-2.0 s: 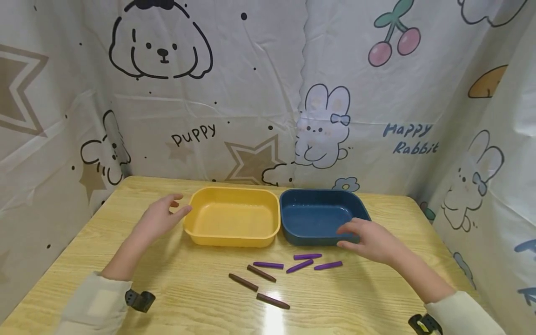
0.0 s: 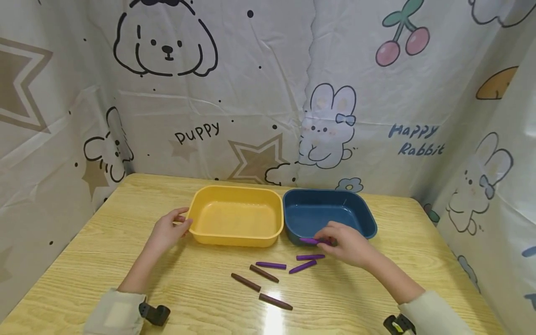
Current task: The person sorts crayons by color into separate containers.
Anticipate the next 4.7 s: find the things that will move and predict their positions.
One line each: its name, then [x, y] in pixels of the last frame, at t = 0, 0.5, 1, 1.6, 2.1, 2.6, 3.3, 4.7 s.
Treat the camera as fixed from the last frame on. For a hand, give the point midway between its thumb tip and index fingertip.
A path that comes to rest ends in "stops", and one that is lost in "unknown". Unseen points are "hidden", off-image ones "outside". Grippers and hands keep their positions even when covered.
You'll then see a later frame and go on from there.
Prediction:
purple crayon: [312, 241] [298, 225] [277, 217] [257, 217] [245, 214] [246, 222] stops
right hand: [315, 243] [300, 228] [281, 219] [261, 219] [249, 216] [254, 211] [272, 218] [309, 259]

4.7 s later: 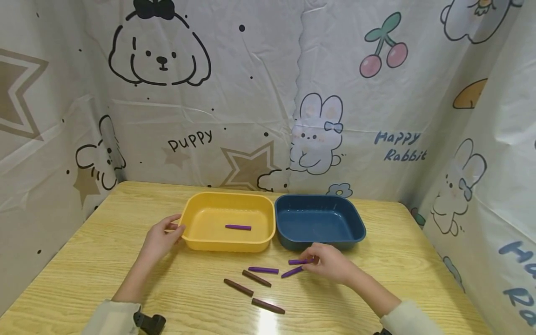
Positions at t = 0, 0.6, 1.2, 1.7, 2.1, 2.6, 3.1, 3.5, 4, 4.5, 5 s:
purple crayon: [294, 271] [294, 270] [293, 271] [292, 272] [294, 268] [296, 258] [294, 248] [291, 239] [281, 229] [271, 222] [264, 217]
right hand: [301, 262] [298, 267] [296, 268] [295, 271] [297, 268] [300, 259] [297, 250] [293, 241] [284, 231] [275, 224] [267, 219]

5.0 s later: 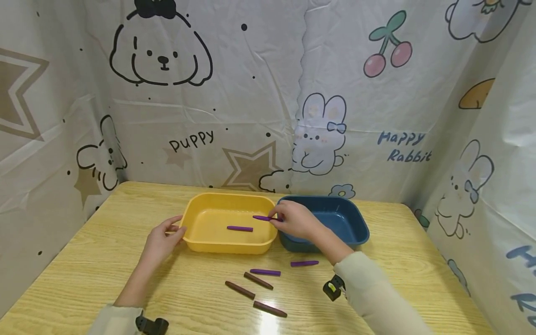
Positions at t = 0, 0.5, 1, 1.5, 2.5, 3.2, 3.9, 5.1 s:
purple crayon: [265, 219] [257, 216] [251, 214] stops
right hand: [269, 220] [260, 218] [255, 216] [251, 213] [260, 216] [279, 233] [304, 255] [312, 262]

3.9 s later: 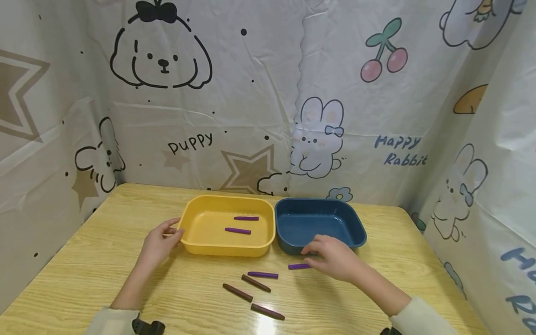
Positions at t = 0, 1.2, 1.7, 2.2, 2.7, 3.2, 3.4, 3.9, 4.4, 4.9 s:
purple crayon: [301, 266] [302, 267] [301, 268] [301, 267] [293, 259] [285, 245] [281, 238] [265, 233] [253, 233] [242, 232]
right hand: [302, 257] [310, 264] [303, 266] [304, 267] [298, 259] [289, 246] [285, 240] [269, 235] [257, 234] [245, 232]

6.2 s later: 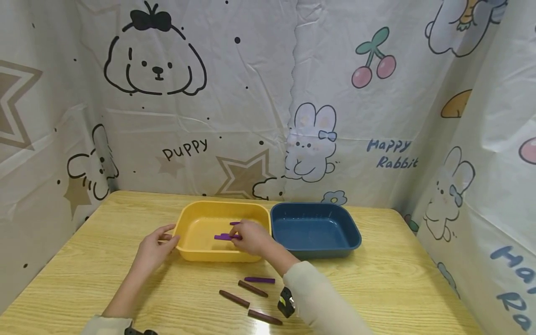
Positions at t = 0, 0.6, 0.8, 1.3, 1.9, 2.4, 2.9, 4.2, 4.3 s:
purple crayon: [227, 237] [229, 248] stops
right hand: [232, 237] [233, 234] [235, 232] [241, 231] [251, 236] [256, 247] [262, 263] [262, 278] [263, 278]

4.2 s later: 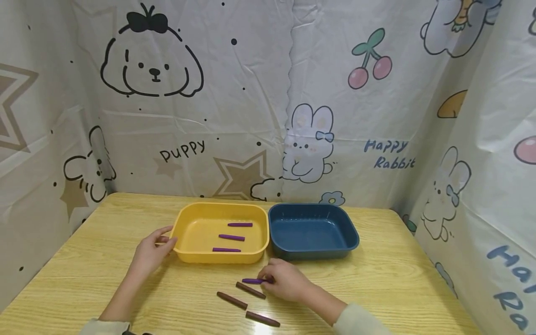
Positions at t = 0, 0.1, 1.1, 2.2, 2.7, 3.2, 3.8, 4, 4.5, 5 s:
purple crayon: [256, 281] [257, 281] [262, 267] [252, 251] [246, 246] [240, 243] [236, 238] [235, 238] [232, 237] [228, 238]
right hand: [260, 279] [260, 279] [267, 266] [257, 251] [252, 248] [245, 244] [240, 239] [239, 238] [235, 237] [233, 237]

